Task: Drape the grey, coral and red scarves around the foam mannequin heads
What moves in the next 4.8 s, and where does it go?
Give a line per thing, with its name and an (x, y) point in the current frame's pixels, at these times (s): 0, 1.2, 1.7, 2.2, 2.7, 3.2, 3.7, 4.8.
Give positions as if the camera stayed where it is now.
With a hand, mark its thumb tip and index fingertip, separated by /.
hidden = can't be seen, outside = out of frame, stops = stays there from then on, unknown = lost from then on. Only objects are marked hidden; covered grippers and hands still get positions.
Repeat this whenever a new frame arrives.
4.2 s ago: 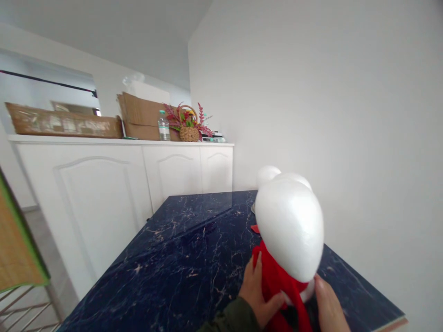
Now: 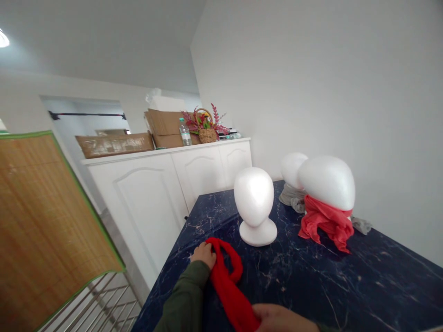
white foam mannequin head: (254, 203) (255, 198) (235, 191) (178, 204) (186, 201) (189, 202) stops
red scarf: (228, 281) (257, 241) stops
left hand: (212, 252)/(214, 248) (258, 231)/(250, 215) (242, 215)/(233, 209) (197, 219)/(181, 228) (203, 221)/(183, 225) (249, 242)/(231, 228) (254, 266)/(254, 249) (319, 216)/(308, 207)
right hand: (249, 328)/(234, 321) (267, 225)/(266, 215) (258, 231)/(256, 214) (254, 233)/(253, 222) (253, 233)/(249, 226) (268, 227)/(262, 224) (353, 214)/(349, 213) (336, 202)/(338, 206)

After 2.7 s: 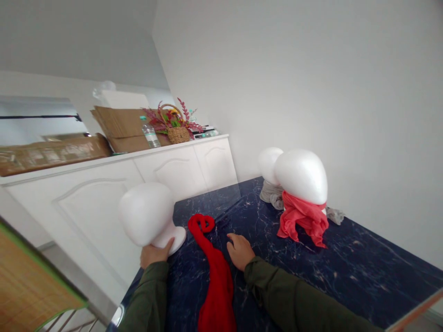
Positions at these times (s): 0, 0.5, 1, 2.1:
left hand: (173, 237)/(150, 245) (223, 258)/(201, 245) (232, 281)/(232, 261) (296, 215)/(285, 205)
right hand: (230, 243)/(227, 235) (243, 236)/(236, 234) (328, 207)/(325, 206) (312, 197)/(315, 200)

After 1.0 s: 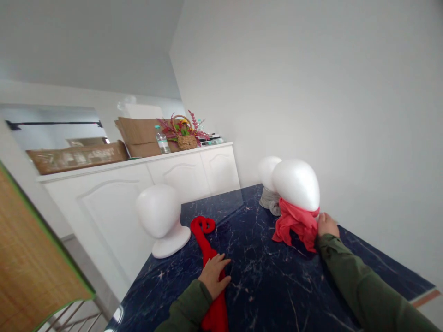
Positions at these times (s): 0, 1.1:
left hand: (228, 278)/(230, 261) (290, 220)/(282, 211)
right hand: (323, 214)/(321, 214) (308, 204)/(311, 207)

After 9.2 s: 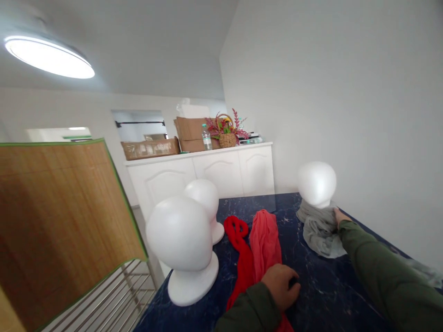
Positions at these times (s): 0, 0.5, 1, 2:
white foam mannequin head: hidden hidden (311, 186) (335, 219)
grey scarf: hidden hidden (311, 229) (335, 277)
left hand: (299, 287)/(301, 280) (298, 287)/(300, 279) (300, 282)/(297, 260) (239, 231)/(242, 234)

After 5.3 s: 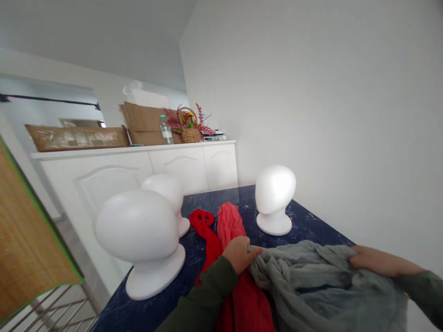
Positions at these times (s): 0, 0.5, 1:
grey scarf: (318, 281) (324, 271) (257, 273)
left hand: (261, 248)/(248, 252) (236, 235)/(233, 235) (229, 205)/(223, 195)

